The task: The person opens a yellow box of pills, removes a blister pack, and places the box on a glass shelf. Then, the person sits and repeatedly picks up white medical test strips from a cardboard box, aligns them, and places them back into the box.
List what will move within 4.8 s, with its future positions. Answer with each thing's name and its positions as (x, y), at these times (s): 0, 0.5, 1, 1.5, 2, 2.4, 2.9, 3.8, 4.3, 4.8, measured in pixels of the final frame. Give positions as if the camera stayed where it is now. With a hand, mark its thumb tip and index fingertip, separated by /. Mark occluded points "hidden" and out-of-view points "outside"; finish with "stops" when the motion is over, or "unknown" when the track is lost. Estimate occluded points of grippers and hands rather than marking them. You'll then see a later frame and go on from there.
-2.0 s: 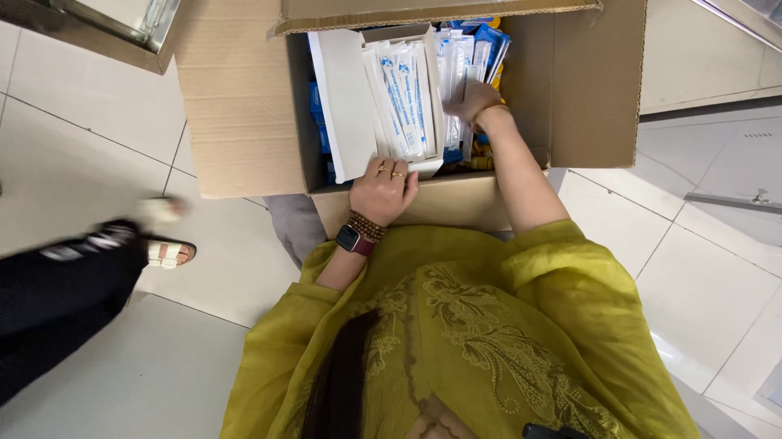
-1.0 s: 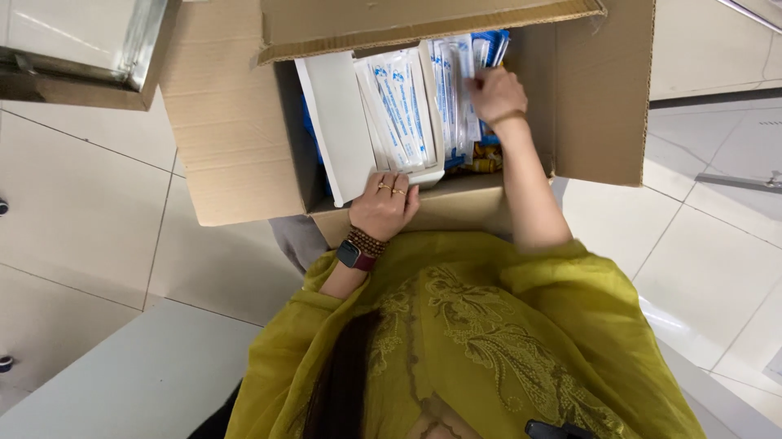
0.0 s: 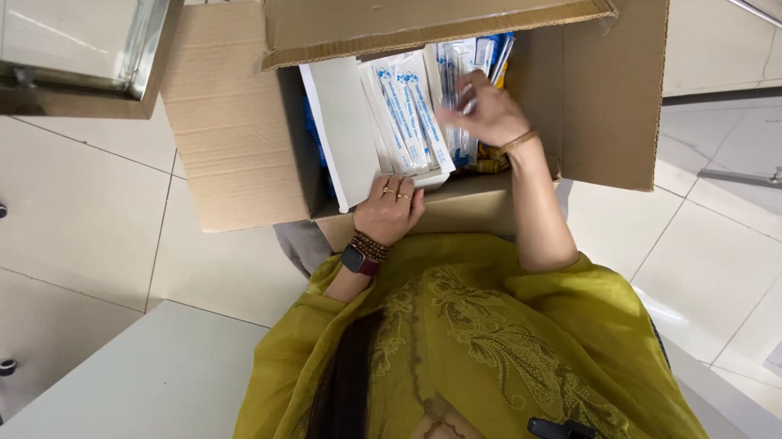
small white carton with open lid: (376, 127) (383, 125) (381, 114) (393, 120) (380, 115) (386, 108) stops
bunch of white wrapped test strips: hidden hidden hidden (437, 89) (500, 95) (460, 125) (430, 98) hidden hidden hidden
bunch of white wrapped test strips: hidden hidden hidden hidden hidden hidden hidden (496, 67) (495, 80) (420, 98)
left hand: (418, 189)/(407, 183) (419, 187)/(409, 181) (412, 180)/(403, 179) (424, 174)/(417, 176) (416, 178)/(407, 177) (423, 180)/(412, 177) (419, 176)/(409, 174) stops
right hand: (439, 113)/(460, 93) (433, 111)/(462, 87) (452, 93)/(468, 77) (459, 80)/(453, 79) (500, 91)/(506, 76) (459, 115)/(465, 110) (423, 93)/(441, 69) (502, 73)/(507, 74) (491, 88)/(505, 92) (412, 111)/(431, 113)

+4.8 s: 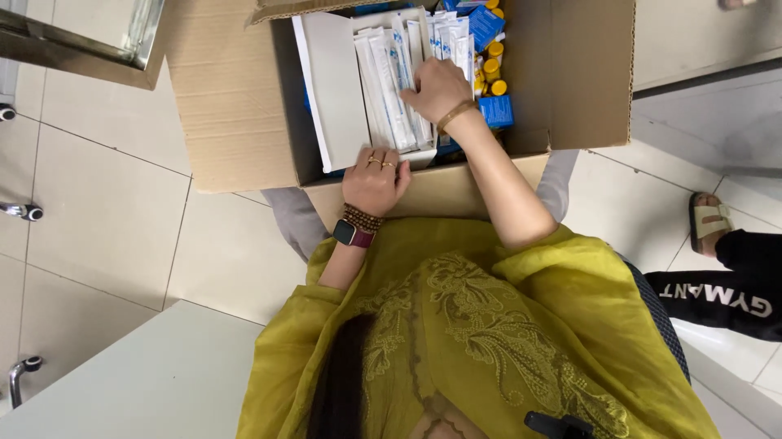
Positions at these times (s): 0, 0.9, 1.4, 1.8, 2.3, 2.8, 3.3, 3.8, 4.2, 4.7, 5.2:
white wrapped test strip: hidden (461, 82) (451, 101) (411, 83) hidden hidden hidden hidden hidden hidden hidden
bunch of white wrapped test strips: hidden hidden hidden hidden (455, 75) (457, 73) (461, 71) (466, 68) (429, 80) (400, 88) (401, 86)
right hand: (400, 95)/(419, 97) (443, 87)/(471, 60) (446, 81)/(463, 81) (435, 40)/(452, 54) (448, 87)/(475, 81) (446, 81)/(473, 66) (453, 78)/(465, 75) (457, 70)/(455, 64) (421, 79)/(429, 80) (388, 84)/(405, 94) (388, 84)/(400, 86)

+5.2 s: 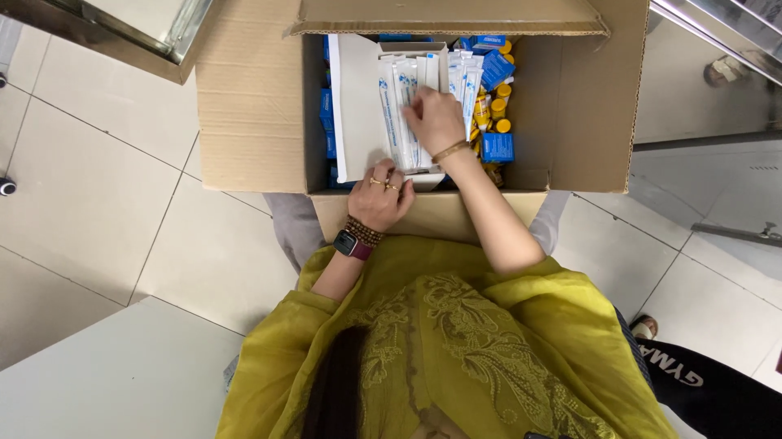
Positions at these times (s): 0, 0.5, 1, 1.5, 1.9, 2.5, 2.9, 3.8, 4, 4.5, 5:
bunch of white wrapped test strips: hidden hidden (459, 112) (479, 101) (428, 110) (417, 110) (417, 110) hidden hidden hidden hidden
bunch of white wrapped test strips: hidden hidden hidden hidden hidden hidden (461, 110) (433, 115) (417, 108) stops
right hand: (398, 110)/(409, 114) (427, 98)/(432, 103) (451, 112)/(481, 99) (480, 93)/(482, 96) (427, 106)/(436, 110) (451, 79)/(449, 78) (448, 118)/(475, 106) (424, 114)/(428, 105) (405, 101)/(407, 100) (468, 70)/(467, 72) (455, 100)/(482, 90)

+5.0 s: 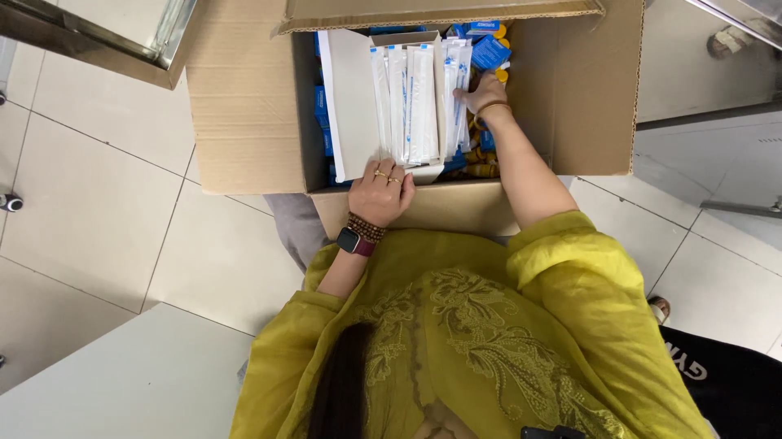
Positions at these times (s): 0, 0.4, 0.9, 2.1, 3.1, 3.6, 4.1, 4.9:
bunch of white wrapped test strips: (461, 98) (480, 102) (443, 94) (395, 102) hidden hidden hidden hidden
bunch of white wrapped test strips: hidden hidden hidden hidden (469, 97) (431, 101) (431, 101) hidden
right hand: (456, 91)/(483, 79) (474, 98)/(482, 95) (436, 95)/(447, 91) (389, 104)/(405, 111) (463, 99)/(480, 95) (441, 85)/(455, 90) (426, 128)/(459, 98) (453, 104)/(471, 94)

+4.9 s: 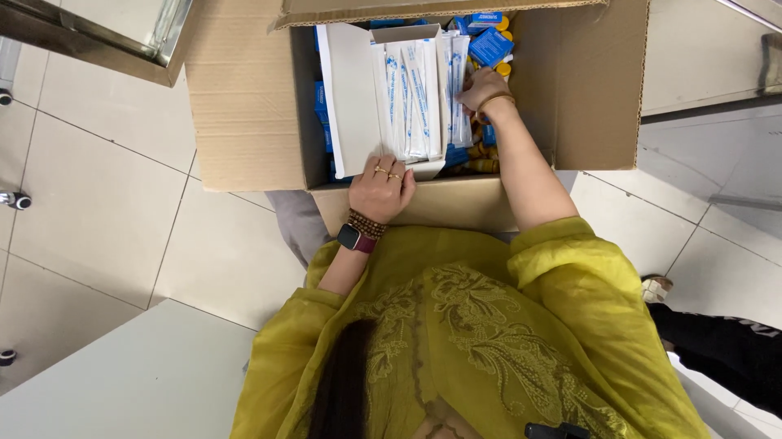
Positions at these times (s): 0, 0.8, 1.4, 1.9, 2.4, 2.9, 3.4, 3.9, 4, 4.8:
bunch of white wrapped test strips: (459, 93) (415, 96) hidden hidden hidden hidden hidden hidden hidden hidden
bunch of white wrapped test strips: hidden hidden (461, 87) (478, 95) (396, 101) (389, 101) (387, 96) (387, 96) (387, 96) hidden
bunch of white wrapped test strips: hidden hidden hidden hidden hidden hidden hidden (455, 82) (456, 85) (433, 92)
right hand: (455, 97)/(473, 87) (460, 75)/(465, 81) (455, 98)/(470, 93) (479, 94)/(480, 94) (393, 105)/(404, 110) (389, 108)/(394, 110) (429, 57)/(436, 66) (452, 92)/(461, 84) (447, 99)/(461, 89) (433, 102)/(444, 99)

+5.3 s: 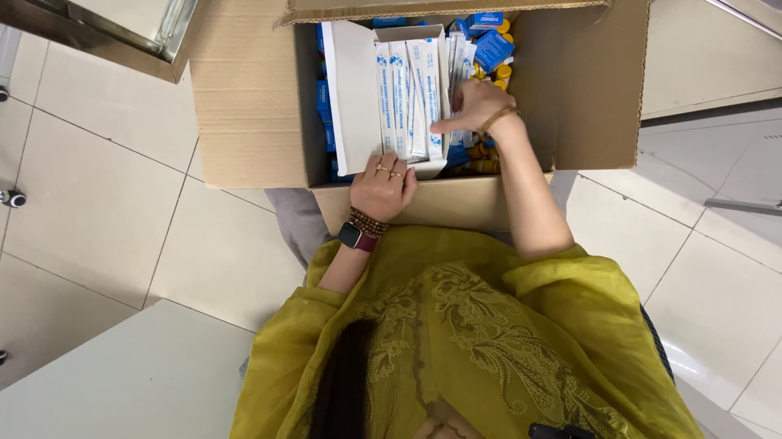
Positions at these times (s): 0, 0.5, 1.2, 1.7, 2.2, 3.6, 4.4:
bunch of white wrapped test strips: hidden hidden (467, 90) (468, 95) (431, 95) (418, 100) hidden
right hand: (434, 133)/(458, 110) (450, 47)/(463, 78) (463, 105)/(489, 82) (475, 104)/(475, 98) (431, 111)/(442, 107) (444, 85)/(455, 70) (470, 65)/(490, 74)

